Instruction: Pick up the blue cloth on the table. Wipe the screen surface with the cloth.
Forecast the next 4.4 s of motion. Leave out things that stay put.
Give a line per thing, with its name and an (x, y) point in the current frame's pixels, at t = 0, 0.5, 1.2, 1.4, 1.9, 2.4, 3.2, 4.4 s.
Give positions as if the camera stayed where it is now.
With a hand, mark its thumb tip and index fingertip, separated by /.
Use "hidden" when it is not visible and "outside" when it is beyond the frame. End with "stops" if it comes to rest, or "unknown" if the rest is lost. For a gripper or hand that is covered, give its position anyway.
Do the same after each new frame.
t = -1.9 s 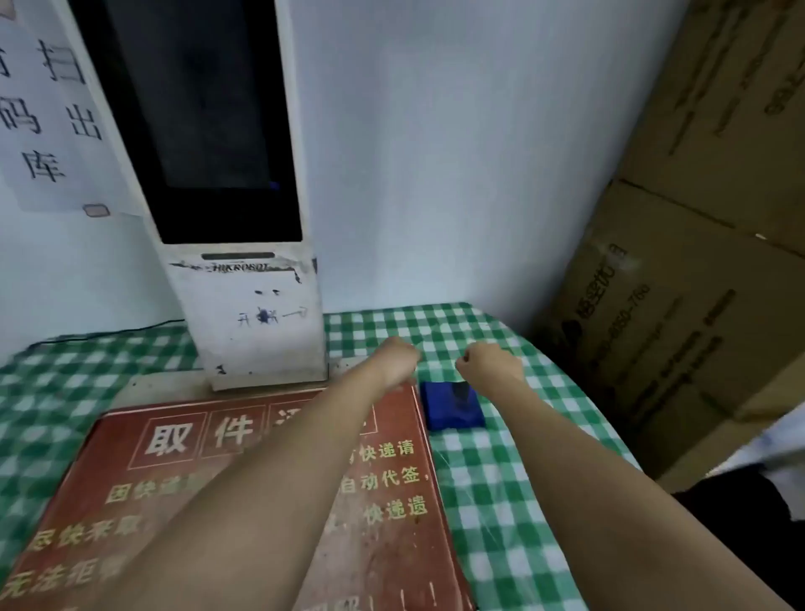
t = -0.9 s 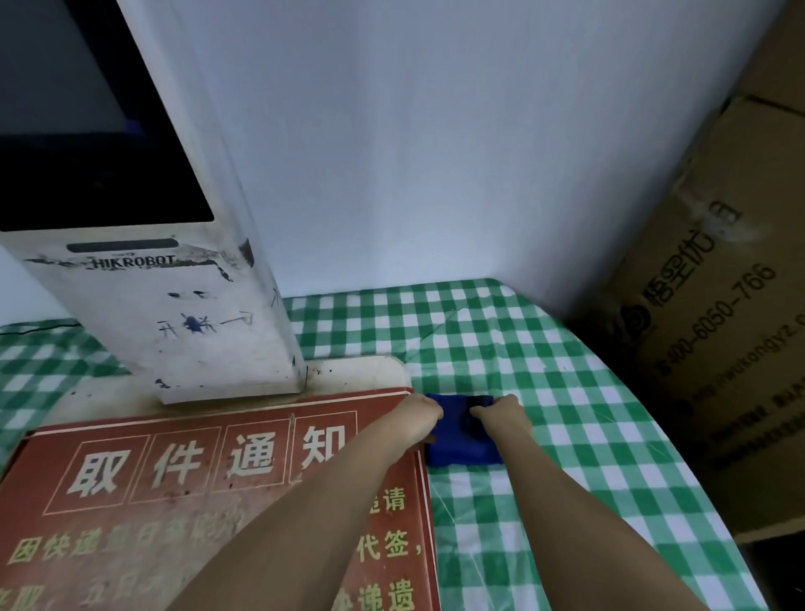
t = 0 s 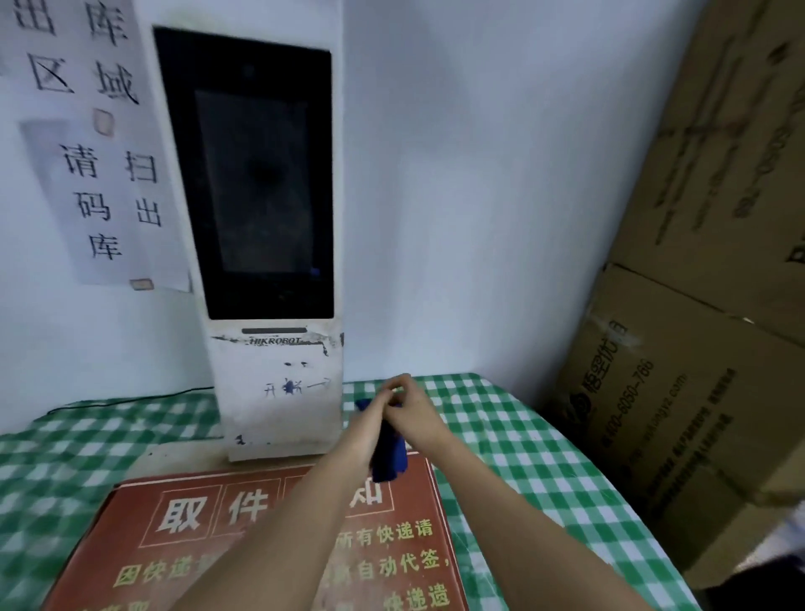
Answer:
blue cloth: (387, 448) (243, 456) (238, 420) (248, 406) (204, 368) (153, 180) (155, 3) (116, 29)
left hand: (394, 391)/(410, 402) (242, 419)/(254, 426) (233, 372)/(225, 374) (232, 353)/(216, 360) (192, 309)/(187, 312) (180, 170)/(161, 168) (135, 115)/(135, 118) (161, 136)/(151, 95)
right hand: (380, 407)/(381, 392) (274, 412)/(269, 423) (259, 362)/(243, 370) (262, 351)/(255, 363) (200, 318)/(203, 331) (125, 201)/(187, 184) (193, 52)/(195, 34) (192, 71)/(173, 56)

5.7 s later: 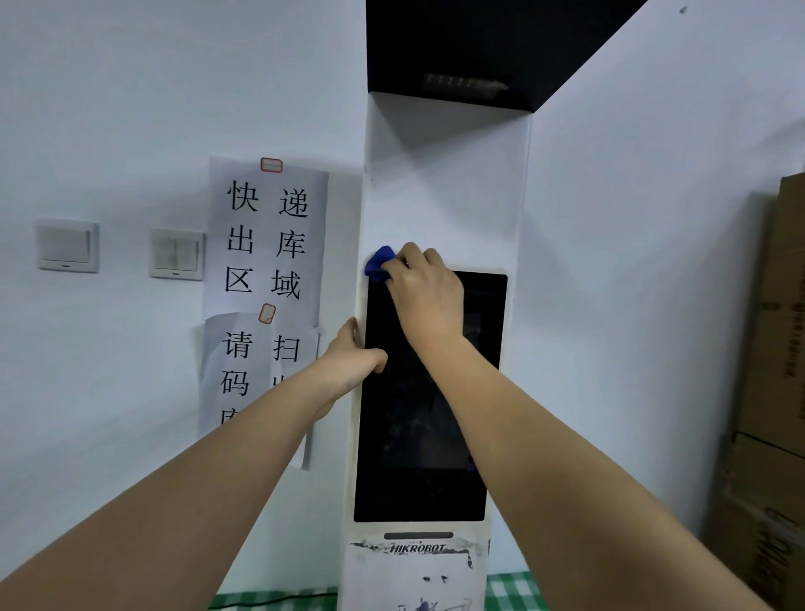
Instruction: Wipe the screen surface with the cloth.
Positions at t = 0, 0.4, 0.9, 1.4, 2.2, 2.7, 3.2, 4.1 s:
blue cloth: (380, 263) (389, 263) (377, 299) (391, 315) (413, 326) (449, 308) (497, 277) (500, 306)
left hand: (381, 364)/(357, 316) (379, 366)/(360, 319) (378, 372)/(363, 321) (380, 372)/(352, 318) (392, 371)/(354, 324) (395, 370)/(358, 330) (408, 364)/(358, 320) (407, 369)/(357, 322)
right hand: (407, 299)/(399, 286) (411, 292)/(407, 281) (400, 319)/(395, 309) (420, 325)/(414, 317) (439, 341)/(433, 334) (469, 325)/(464, 316) (510, 288)/(502, 281) (509, 317)/(508, 310)

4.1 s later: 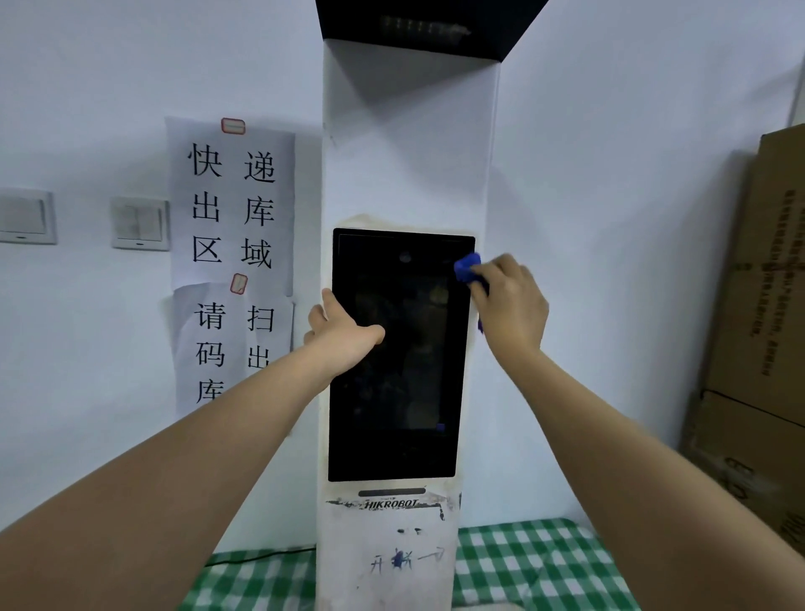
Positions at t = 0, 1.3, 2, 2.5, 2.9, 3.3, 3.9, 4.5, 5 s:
blue cloth: (468, 268) (452, 237) (388, 229) (392, 221) (423, 225) (331, 233) (359, 234) (326, 291) (335, 325)
left hand: (373, 333)/(324, 288) (364, 323)/(325, 291) (357, 330)/(330, 299) (356, 333)/(326, 296) (358, 332)/(325, 296) (357, 333)/(334, 304) (352, 358)/(337, 316) (346, 369)/(317, 338) (346, 371)/(313, 335)
right hand: (477, 279)/(476, 272) (461, 246)/(460, 244) (404, 253)/(405, 249) (407, 241)/(407, 236) (436, 237)/(437, 234) (370, 281)/(360, 264) (373, 266)/(373, 257) (351, 319)/(345, 308) (368, 345)/(354, 332)

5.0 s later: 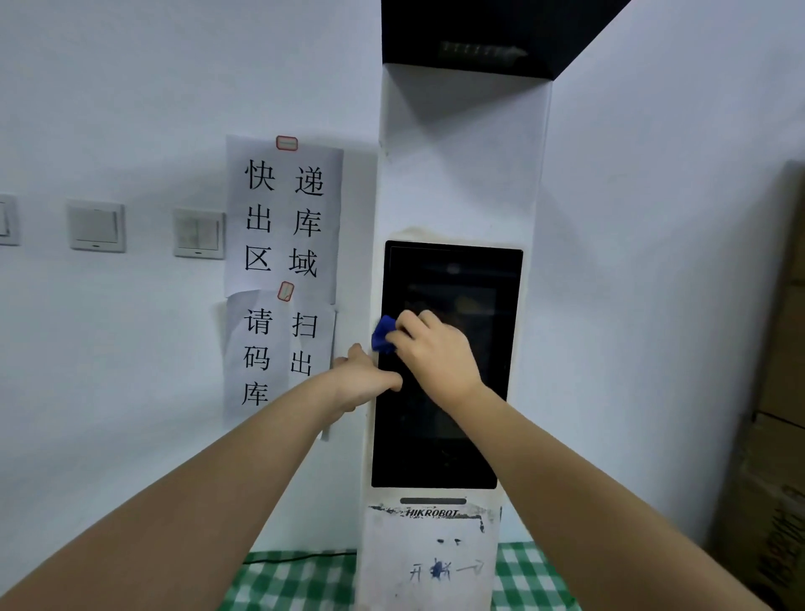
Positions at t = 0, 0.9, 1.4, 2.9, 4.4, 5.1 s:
blue cloth: (384, 334) (422, 319) (433, 329) (476, 310) (531, 285) (458, 323)
left hand: (396, 379)/(362, 343) (416, 377)/(368, 329) (421, 377)/(369, 328) (430, 356)/(371, 314) (427, 357)/(372, 313) (422, 365)/(374, 313)
right hand: (414, 354)/(403, 341) (442, 334)/(438, 322) (454, 343)/(449, 332) (495, 321)/(491, 317) (536, 289)/(534, 287) (470, 341)/(468, 334)

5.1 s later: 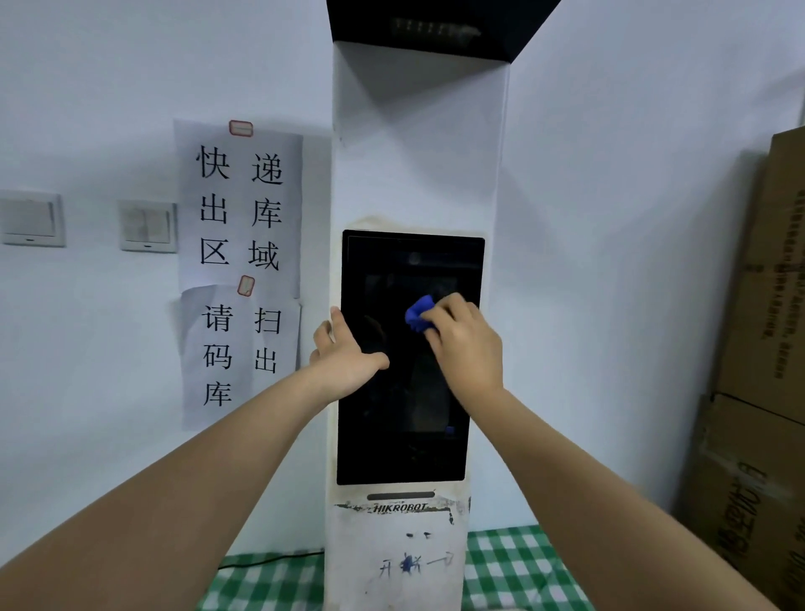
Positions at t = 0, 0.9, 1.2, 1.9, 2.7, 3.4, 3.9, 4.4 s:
blue cloth: (420, 314) (363, 302) (352, 291) (348, 294) (350, 330) (371, 336) (380, 352) (407, 346)
left hand: (382, 358)/(333, 306) (368, 358)/(331, 306) (352, 352)/(348, 333) (334, 365)/(304, 331) (342, 386)/(317, 335) (349, 389)/(325, 339) (354, 386)/(328, 341) (363, 385)/(327, 341)
right hand: (433, 332)/(431, 325) (375, 316)/(375, 304) (367, 311)/(367, 299) (363, 314)/(364, 302) (372, 345)/(370, 334) (380, 353)/(378, 341) (402, 367)/(397, 357) (425, 363)/(421, 352)

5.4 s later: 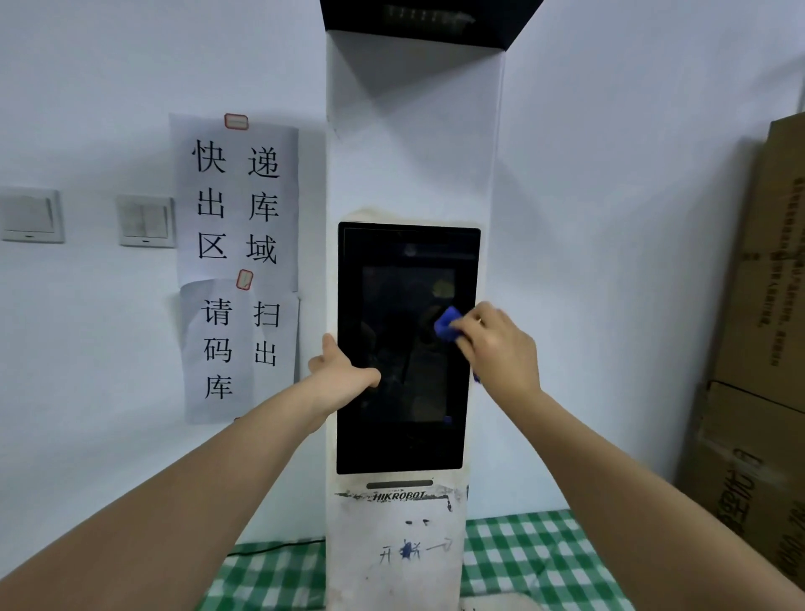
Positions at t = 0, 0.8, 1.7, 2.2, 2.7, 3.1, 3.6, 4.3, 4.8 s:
blue cloth: (449, 325) (469, 326) (482, 299) (469, 318) (468, 332) (463, 344) (453, 335) (418, 374) (404, 376)
left hand: (372, 377)/(326, 334) (373, 380)/(326, 333) (377, 396)/(325, 335) stops
right hand: (463, 336)/(458, 330) (474, 337)/(474, 328) (486, 304)/(486, 299) (475, 328)/(474, 319) (476, 344)/(473, 333) (471, 357)/(469, 350) (461, 350)/(459, 340) (435, 392)/(432, 384) (426, 391)/(420, 380)

